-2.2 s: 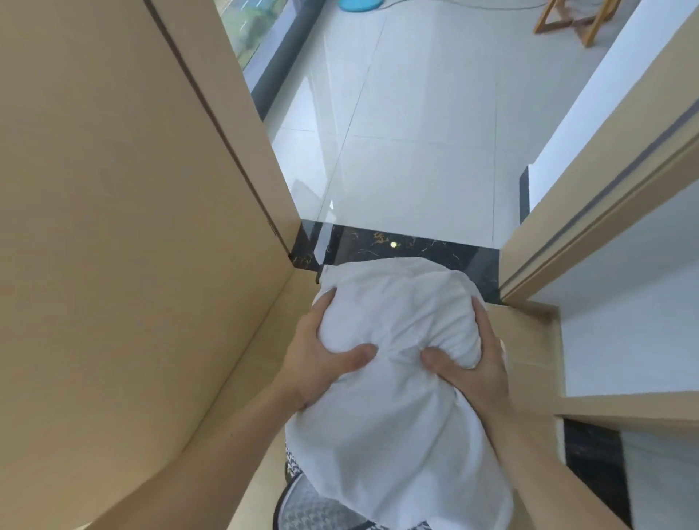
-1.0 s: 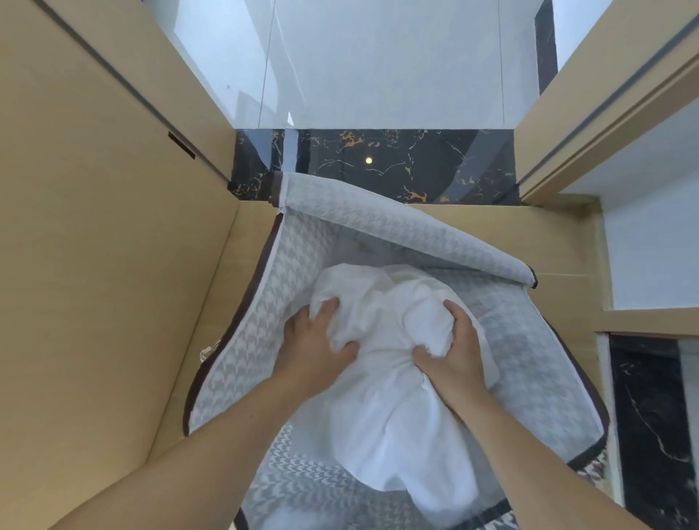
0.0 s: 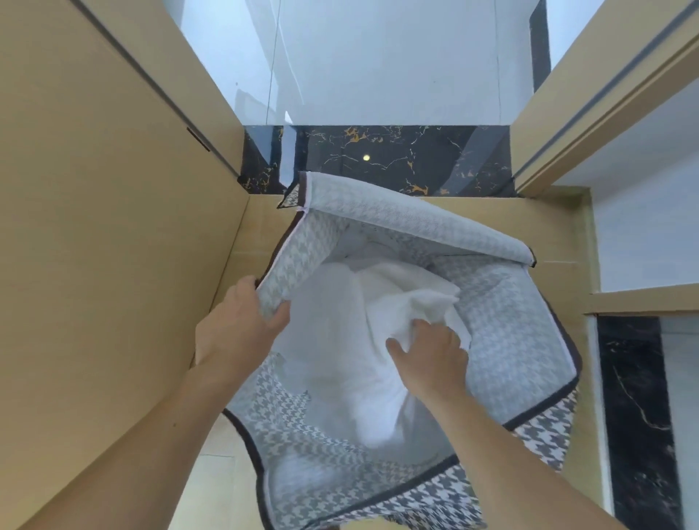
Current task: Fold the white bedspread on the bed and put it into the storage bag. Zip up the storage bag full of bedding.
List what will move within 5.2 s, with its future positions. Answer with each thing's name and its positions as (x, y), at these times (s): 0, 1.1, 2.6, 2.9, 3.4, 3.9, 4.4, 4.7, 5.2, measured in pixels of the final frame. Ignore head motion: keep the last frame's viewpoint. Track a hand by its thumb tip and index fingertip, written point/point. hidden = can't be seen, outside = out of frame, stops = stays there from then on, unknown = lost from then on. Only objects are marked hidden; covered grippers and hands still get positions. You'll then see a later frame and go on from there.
white bedspread: (369, 344) (392, 302) (392, 302) (392, 302) (392, 302) (392, 302) (392, 302) (392, 302) hidden
houndstooth storage bag: (404, 361) (391, 431) (372, 279) (366, 257) (349, 263) outside outside outside outside
left hand: (283, 295)/(256, 291) (62, 260)/(80, 280) (195, 175)/(193, 164) (100, 82)/(147, 125) outside unknown
right hand: (393, 338)/(418, 323) outside (503, 136)/(521, 134) (522, 68)/(517, 113) outside unknown

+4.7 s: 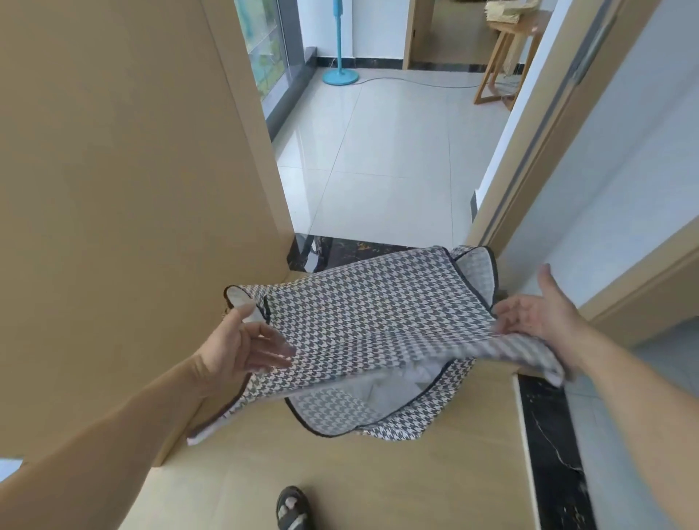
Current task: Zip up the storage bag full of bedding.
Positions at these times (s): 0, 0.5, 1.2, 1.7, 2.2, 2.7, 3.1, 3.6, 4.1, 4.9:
houndstooth storage bag: (371, 339) (365, 355) (363, 305) (364, 291) (350, 252) (348, 253) (349, 250) (351, 255) (344, 256) (346, 265)
left hand: (256, 304)/(281, 347) (286, 320)/(284, 317) (271, 291)/(257, 289) (286, 254)/(279, 256) (290, 218)/(285, 222) (286, 227)/(284, 230) (286, 227)/(283, 230) (281, 215)/(277, 221) (288, 267)/(283, 269) (303, 314)/(315, 302)
right hand: (540, 260)/(490, 318) (354, 323)/(365, 317) (269, 307)/(264, 311) (272, 277)/(269, 285) (279, 225)/(280, 244) (280, 241)/(278, 242) (280, 226)/(278, 240) (285, 260)/(280, 263) (290, 272)/(277, 277) (322, 309)/(314, 319)

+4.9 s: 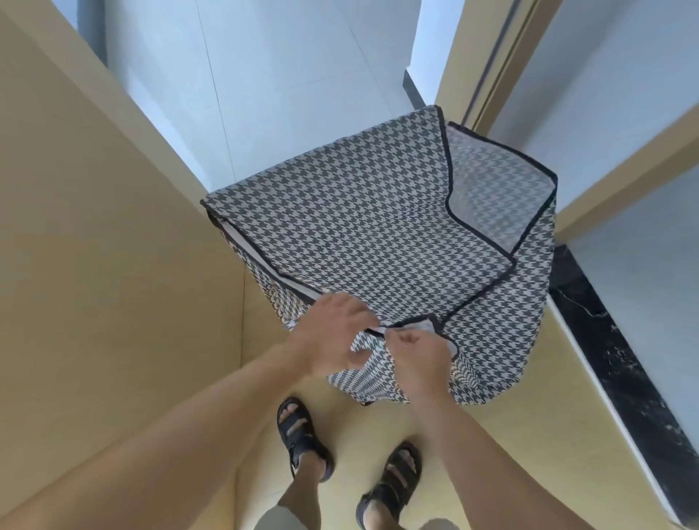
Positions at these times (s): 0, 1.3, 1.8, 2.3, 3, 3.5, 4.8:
houndstooth storage bag: (388, 251) (383, 303) (433, 283) (432, 288) (419, 275) (450, 259) (454, 243)
left hand: (369, 350)/(370, 322) (354, 453)/(352, 444) (483, 346)/(469, 354) (555, 293)/(537, 302) (544, 259)/(536, 270) (605, 289)/(599, 294) (538, 185)/(530, 202)
right hand: (389, 329)/(386, 349) (465, 341)/(478, 356) (520, 315)/(537, 330) (547, 281)/(552, 294) (543, 247)/(554, 250) (548, 220)/(562, 221) (455, 103)/(458, 111)

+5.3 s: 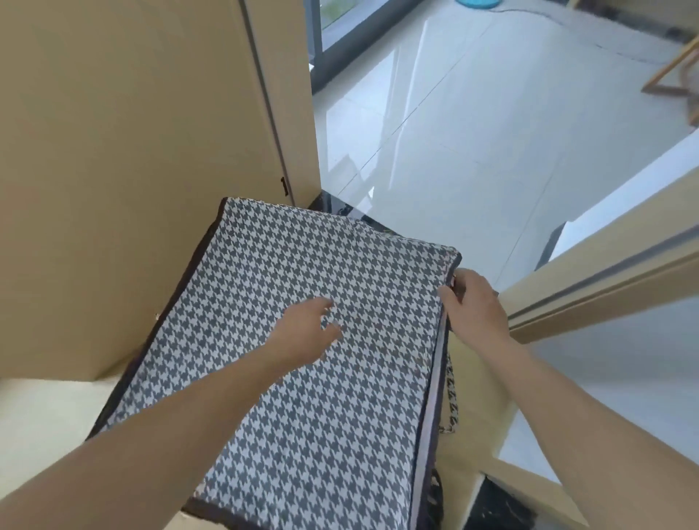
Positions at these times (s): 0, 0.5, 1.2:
houndstooth storage bag: (300, 361) (287, 369) (302, 338)
left hand: (339, 319)/(332, 297) (188, 318)/(168, 331) (219, 210)/(224, 220)
right hand: (443, 284)/(445, 289) (414, 378)/(447, 377) (478, 354)/(465, 369)

